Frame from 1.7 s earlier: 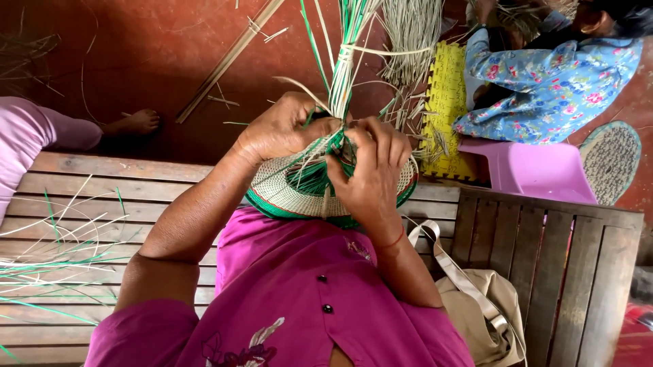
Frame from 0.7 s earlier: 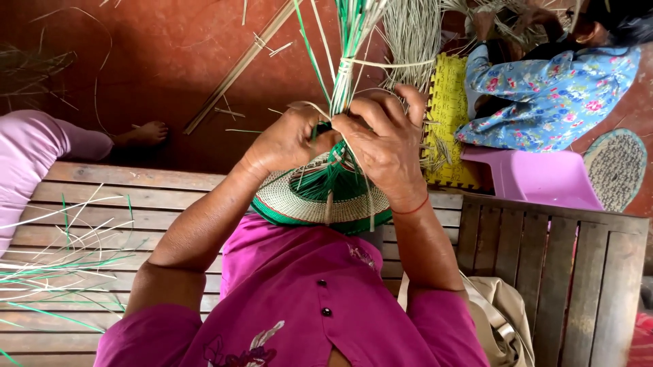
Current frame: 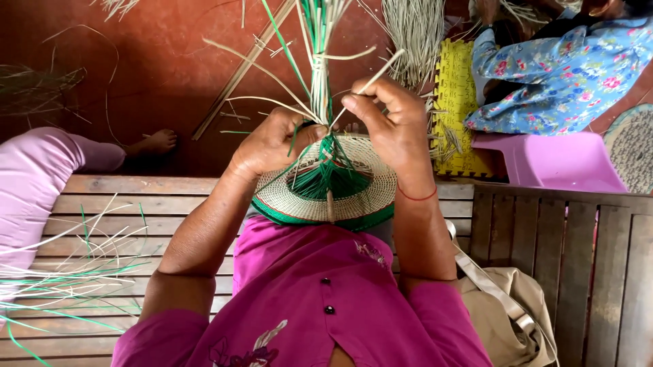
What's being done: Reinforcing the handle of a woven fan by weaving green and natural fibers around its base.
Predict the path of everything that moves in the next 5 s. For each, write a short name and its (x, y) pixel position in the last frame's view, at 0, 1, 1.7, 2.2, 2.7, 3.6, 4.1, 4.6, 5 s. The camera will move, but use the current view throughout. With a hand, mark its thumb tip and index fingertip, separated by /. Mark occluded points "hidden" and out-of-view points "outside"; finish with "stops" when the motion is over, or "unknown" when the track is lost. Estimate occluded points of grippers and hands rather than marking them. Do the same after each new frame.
woven green and natural fiber fan with bundled handle: (326, 171) (317, 163) (338, 176) (345, 178) (345, 177) (348, 176) stops
left hand: (321, 135)/(306, 146) (305, 120)/(320, 99) (331, 134)/(346, 131) (338, 143)/(354, 133) (353, 133)/(364, 125) (363, 128)/(377, 119) (366, 133)/(382, 118) (358, 138)/(357, 140) (357, 131)/(373, 122)
right hand: (343, 106)/(346, 108) (318, 216)/(325, 180) (342, 153)/(346, 142) (355, 109)/(368, 114) (368, 151)/(342, 150) (375, 145)/(380, 126) (369, 126)/(362, 124) (383, 126)/(379, 119) (367, 132)/(364, 124)

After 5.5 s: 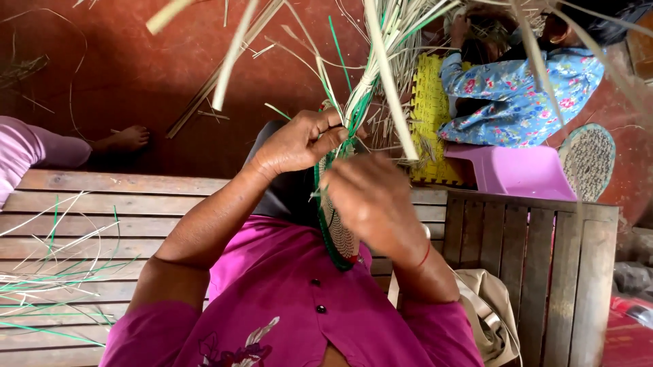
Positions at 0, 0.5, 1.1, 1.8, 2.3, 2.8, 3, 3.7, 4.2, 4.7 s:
woven green and natural fiber fan with bundled handle: (331, 168) (339, 181) (337, 181) (337, 178) (333, 172) (303, 172) (308, 174) (316, 171) (307, 173) (307, 172)
left hand: (350, 134)/(342, 143) (343, 139)/(347, 139) (345, 134)/(335, 143) (342, 133)/(342, 131) (330, 115)/(329, 112) (320, 119)/(326, 119) (319, 132)/(319, 137) (328, 132)/(334, 126) (318, 127)/(318, 131) (320, 129)/(324, 130)
right hand: (328, 174)/(321, 180) (364, 150)/(340, 145) (353, 145)/(340, 141) (352, 138)/(347, 139) (342, 110)/(338, 106) (324, 139)/(325, 133) (335, 141)/(333, 138) (355, 91)/(352, 87) (329, 117)/(330, 113) (334, 116)/(332, 116)

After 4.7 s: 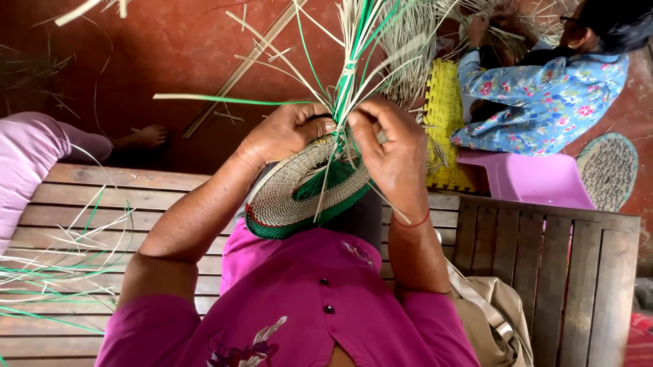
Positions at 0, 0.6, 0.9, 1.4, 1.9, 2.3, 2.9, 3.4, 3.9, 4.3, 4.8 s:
woven green and natural fiber fan with bundled handle: (322, 171) (323, 171) (326, 171) (327, 170) (330, 157) (324, 169) (329, 170) (338, 171) (341, 160) (333, 169) (339, 171)
left hand: (336, 130)/(340, 132) (344, 132)/(347, 130) (344, 132)/(346, 131) (345, 133)/(349, 131) (339, 129)/(342, 129) (335, 131)/(327, 136) (343, 134)/(337, 137) (345, 136)/(340, 141) (356, 127)/(345, 137) (346, 135)/(339, 140) (347, 135)/(327, 139)
right hand: (352, 116)/(350, 116) (351, 111)/(353, 110) (357, 107)/(357, 107) (360, 115)/(358, 112) (302, 172)/(296, 168) (332, 158)/(340, 139) (351, 108)/(351, 100) (355, 122)/(363, 110) (316, 183)/(310, 179) (348, 145)/(340, 135) (358, 106)/(358, 103)

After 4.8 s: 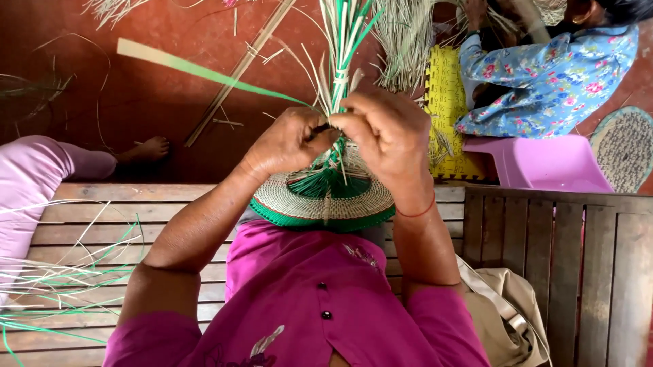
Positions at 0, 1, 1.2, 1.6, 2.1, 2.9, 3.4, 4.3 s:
woven green and natural fiber fan with bundled handle: (326, 175) (322, 176) (324, 177) (327, 178) (339, 176) (341, 179) (341, 181) (341, 188)
left hand: (334, 137)/(315, 142) (328, 136)/(308, 140) (329, 137)/(312, 144) (329, 139)/(306, 150) (343, 130)/(326, 136) (332, 134)/(346, 113) (338, 126)/(339, 128) (345, 126)/(332, 135)
right hand: (336, 110)/(336, 106) (330, 150)/(341, 137) (335, 145)/(338, 144) (335, 144)/(345, 149) (386, 128)/(370, 137) (353, 112)/(353, 111) (362, 119)/(344, 99) (332, 151)/(327, 148)

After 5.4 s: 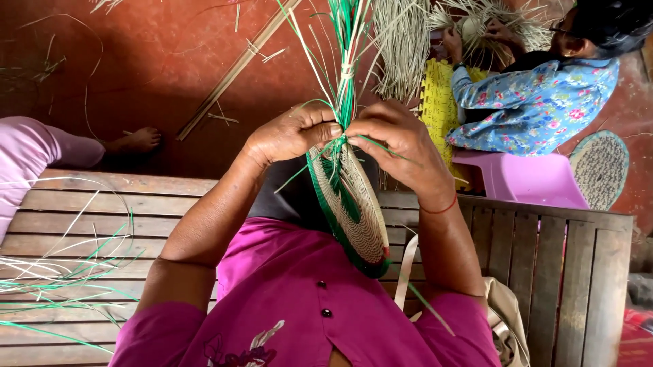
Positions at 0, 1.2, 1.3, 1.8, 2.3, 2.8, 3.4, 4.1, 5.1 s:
woven green and natural fiber fan with bundled handle: (344, 183) (342, 182) (341, 182) (343, 184) (337, 179) (325, 146) (307, 179) stops
left hand: (341, 131)/(340, 136) (337, 129)/(341, 132) (338, 130)/(342, 133) (345, 135)/(337, 135) (335, 120)/(327, 134) (322, 106)/(316, 113) (323, 137)/(334, 129) (327, 133)/(338, 113) (330, 130)/(342, 112)
right hand: (353, 140)/(339, 131) (351, 135)/(332, 133) (349, 134)/(331, 130) (346, 121)/(342, 116) (339, 159)/(340, 157) (307, 214)/(296, 188) (337, 146)/(335, 139) (349, 118)/(350, 116) (334, 146)/(329, 140)

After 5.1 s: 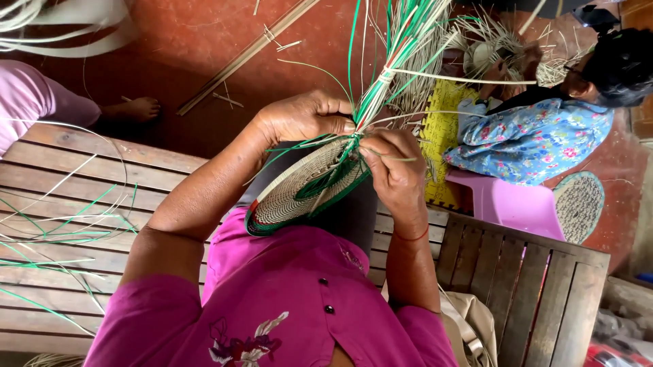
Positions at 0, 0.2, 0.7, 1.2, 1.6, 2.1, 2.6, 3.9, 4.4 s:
left hand: (357, 131)/(371, 115) (360, 132)/(374, 118) (353, 130)/(371, 118) (360, 133)/(373, 121) (367, 130)/(378, 121) (362, 130)/(374, 121) (359, 129)/(373, 123) (361, 141)/(371, 136) (357, 134)/(365, 128)
right hand: (365, 147)/(361, 140) (362, 137)/(359, 133) (362, 118)/(358, 117) (395, 143)/(390, 145) (363, 146)/(370, 143) (370, 144)/(372, 140) (374, 150)/(376, 148) (366, 124)/(361, 126) (363, 150)/(369, 145)

